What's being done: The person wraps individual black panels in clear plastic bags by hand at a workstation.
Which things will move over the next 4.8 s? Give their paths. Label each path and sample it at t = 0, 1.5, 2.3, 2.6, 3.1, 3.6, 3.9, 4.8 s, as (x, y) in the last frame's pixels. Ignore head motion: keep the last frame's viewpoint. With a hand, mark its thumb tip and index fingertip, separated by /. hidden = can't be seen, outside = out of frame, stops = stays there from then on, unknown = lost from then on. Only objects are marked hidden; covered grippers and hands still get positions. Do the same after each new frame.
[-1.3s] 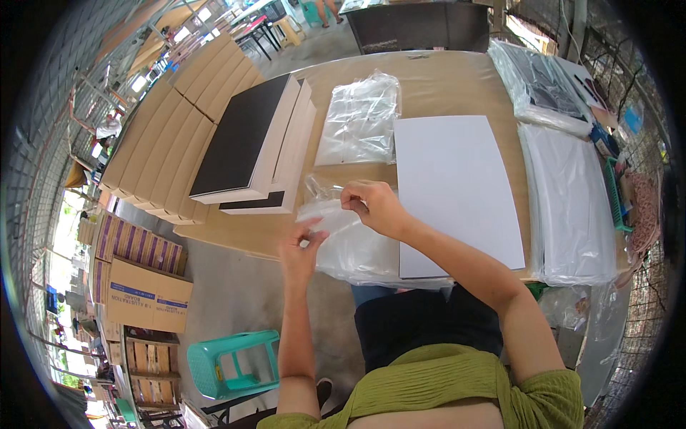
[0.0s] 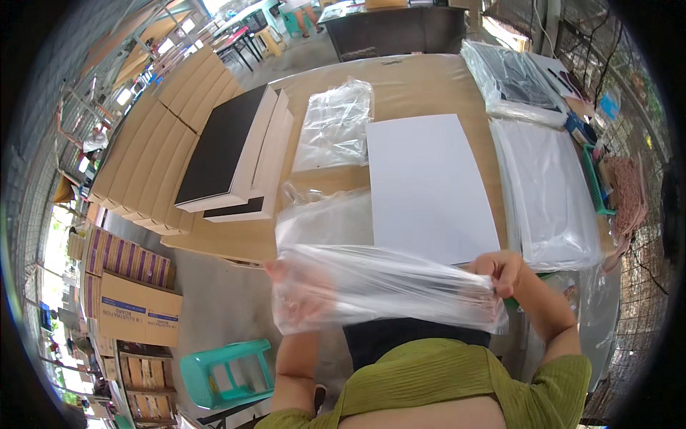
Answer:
black panel with white back: (429, 188) (424, 134) (417, 243) (419, 253) (424, 248) (554, 178) (552, 193) (547, 191)
clear plastic bag: (388, 287) (417, 143) (411, 203) (417, 243) (423, 248) (554, 183) (552, 196) (547, 191)
left hand: (256, 273)/(272, 273) (231, 216)/(212, 122) (338, 256)/(332, 222) (342, 323)/(340, 294) (362, 355)/(363, 336) (515, 259)/(528, 237) (528, 269)/(543, 250) (292, 238)/(288, 236)
right hand: (502, 292)/(495, 294) (567, 141)/(566, 138) (497, 227)/(478, 191) (494, 303)/(479, 282) (492, 343)/(482, 331) (605, 254)/(602, 240) (599, 263)/(597, 251) (419, 227)/(408, 226)

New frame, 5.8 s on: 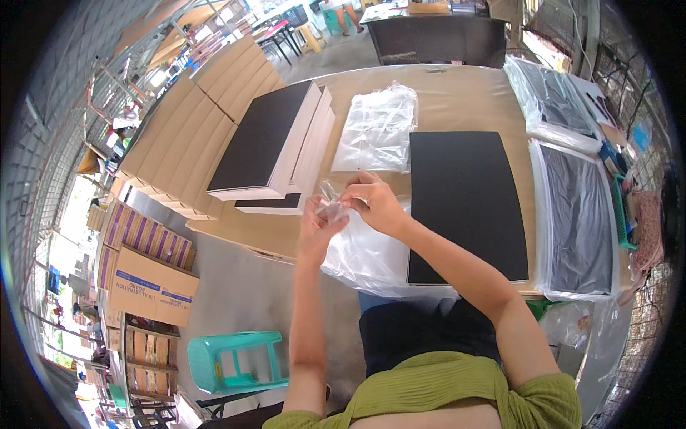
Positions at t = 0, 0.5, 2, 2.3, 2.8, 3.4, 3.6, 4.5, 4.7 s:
black panel with white back: (467, 204) (467, 204) (467, 204) (468, 199) (466, 230) (480, 159) (477, 138) (438, 270) (424, 269)
clear plastic bag: (359, 241) (368, 267) (453, 287) (459, 289) (462, 310) (504, 171) (486, 150) (435, 257) (423, 266)
left hand: (341, 213)/(325, 194) (357, 284)/(366, 293) (380, 289)/(384, 286) (401, 281)/(400, 256) (398, 302)/(388, 251) (358, 148)/(287, 87) (381, 155)/(346, 130) (348, 330)/(349, 296) (351, 357)/(350, 326)
right hand: (350, 202)/(347, 201) (356, 249)/(357, 247) (525, 286)/(522, 282) (527, 276)/(530, 259) (530, 293)/(533, 283) (603, 145)/(601, 135) (567, 154)/(585, 130) (493, 343)/(488, 318) (487, 360)/(484, 336)

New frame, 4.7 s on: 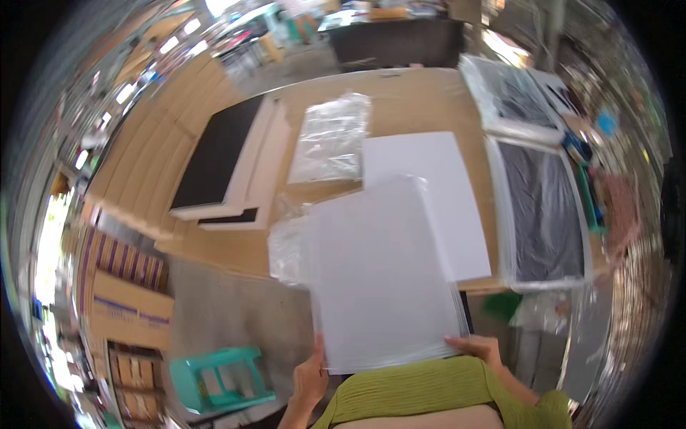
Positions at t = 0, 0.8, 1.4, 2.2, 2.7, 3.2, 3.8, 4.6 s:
black panel with white back: (381, 277) (550, 184) (545, 207) (530, 235) stops
black panel with white back: (442, 193) (442, 193) (442, 193) (442, 193) (442, 193) (442, 193) (442, 193) (418, 203)
clear plastic bag: (381, 273) (552, 187) (546, 207) (530, 235) stops
clear plastic bag: hidden hidden hidden (325, 252) (329, 259) (340, 263) (376, 292) (431, 285)
left hand: (321, 364)/(317, 334) (509, 281)/(524, 257) (511, 294)/(524, 278) (284, 260)/(276, 253) (298, 247)/(270, 225) (335, 277)/(348, 288) (302, 302)/(329, 292) (373, 286)/(364, 264)
right hand: (458, 360)/(452, 337) (604, 261)/(599, 251) (583, 288)/(581, 276) (441, 251)/(420, 250) (312, 240)/(308, 229) (327, 241)/(334, 237) (431, 292)/(410, 291) (496, 270)/(493, 266)

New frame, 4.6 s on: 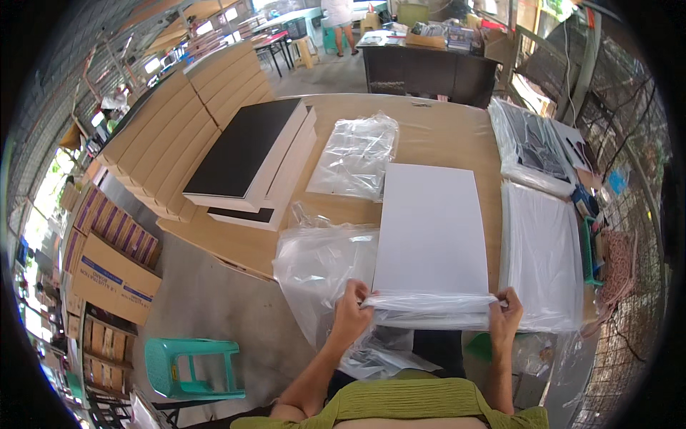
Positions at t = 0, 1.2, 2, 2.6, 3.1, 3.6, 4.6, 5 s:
black panel with white back: (432, 231) (435, 155) (416, 282) (414, 278) (560, 237) (543, 264) (542, 254) (542, 254)
clear plastic bag: (429, 311) (441, 162) (413, 274) (411, 278) (557, 244) (542, 266) (542, 254) (542, 254)
clear plastic bag: hidden hidden hidden hidden hidden hidden (336, 258) (330, 284)
left hand: (375, 304)/(369, 282) (357, 183)/(324, 143) (327, 336)/(337, 304) (349, 370)/(354, 356) (496, 329)/(515, 310) (494, 347)/(511, 327) (365, 283)/(349, 273) (314, 271)/(302, 272)
right hand: (494, 304)/(491, 299) (546, 169)/(570, 145) (471, 341)/(464, 319) (464, 361)/(458, 348) (585, 319)/(583, 312) (577, 331)/(575, 325) (550, 317)/(555, 299) (353, 267)/(348, 254)

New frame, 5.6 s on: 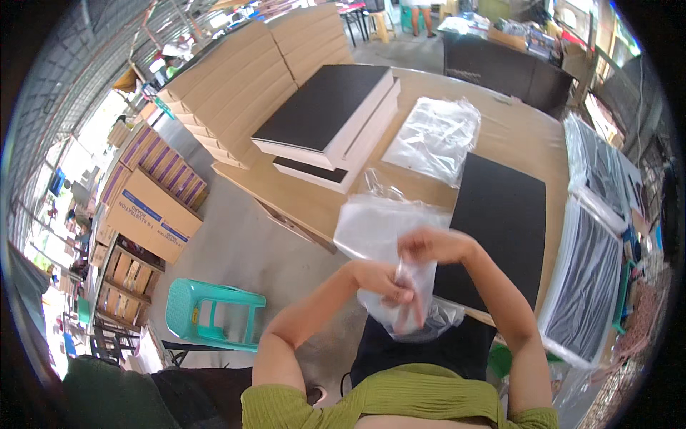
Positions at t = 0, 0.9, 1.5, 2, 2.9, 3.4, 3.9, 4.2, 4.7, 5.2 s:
black panel with white back: (498, 225) (498, 225) (499, 230) (496, 247) (503, 240) (455, 292) (463, 279) (469, 285) (470, 288) (594, 276)
clear plastic bag: (399, 284) (437, 309) (474, 315) (470, 330) (548, 135) (468, 252) (468, 264) (473, 273) (467, 288) (592, 278)
left hand: (414, 295)/(409, 309) (376, 241)/(392, 269) (423, 286)/(422, 268) (422, 307)/(424, 268) (464, 122)/(423, 57) (377, 279)/(395, 250) (367, 321)/(380, 292) (378, 310)/(385, 280) (362, 365)/(379, 345) (525, 330)/(547, 315)
right hand: (405, 261)/(406, 259) (518, 333)/(505, 330) (531, 322)/(535, 309) (527, 340)/(528, 330) (620, 211)/(639, 154) (514, 318)/(510, 294) (503, 351)/(499, 341) (506, 364)/(502, 350) (487, 394)/(483, 381) (596, 367)/(597, 355)

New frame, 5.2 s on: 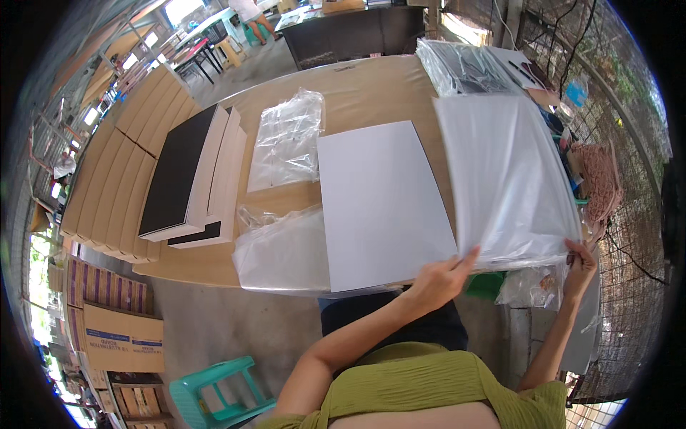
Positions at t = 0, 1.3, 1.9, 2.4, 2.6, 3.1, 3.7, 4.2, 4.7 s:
clear plastic bag: hidden (278, 265) (281, 261) (281, 267) (280, 268) (277, 261) (340, 315) (346, 289) (392, 286)
left hand: (462, 271)/(475, 247) (236, 259)/(234, 263) (255, 247)/(241, 230) (250, 274)/(245, 270) (254, 268)/(230, 254) (272, 275)/(293, 279) (232, 306)/(266, 310) (235, 263)/(250, 267) (326, 286)/(323, 270)
right hand: (573, 255)/(567, 244) (277, 255)/(273, 249) (263, 229)/(259, 228) (265, 245)/(264, 241) (263, 252)/(262, 248) (263, 244)/(266, 241) (390, 255)/(391, 283) (452, 309)/(435, 311) (461, 259)/(456, 252)

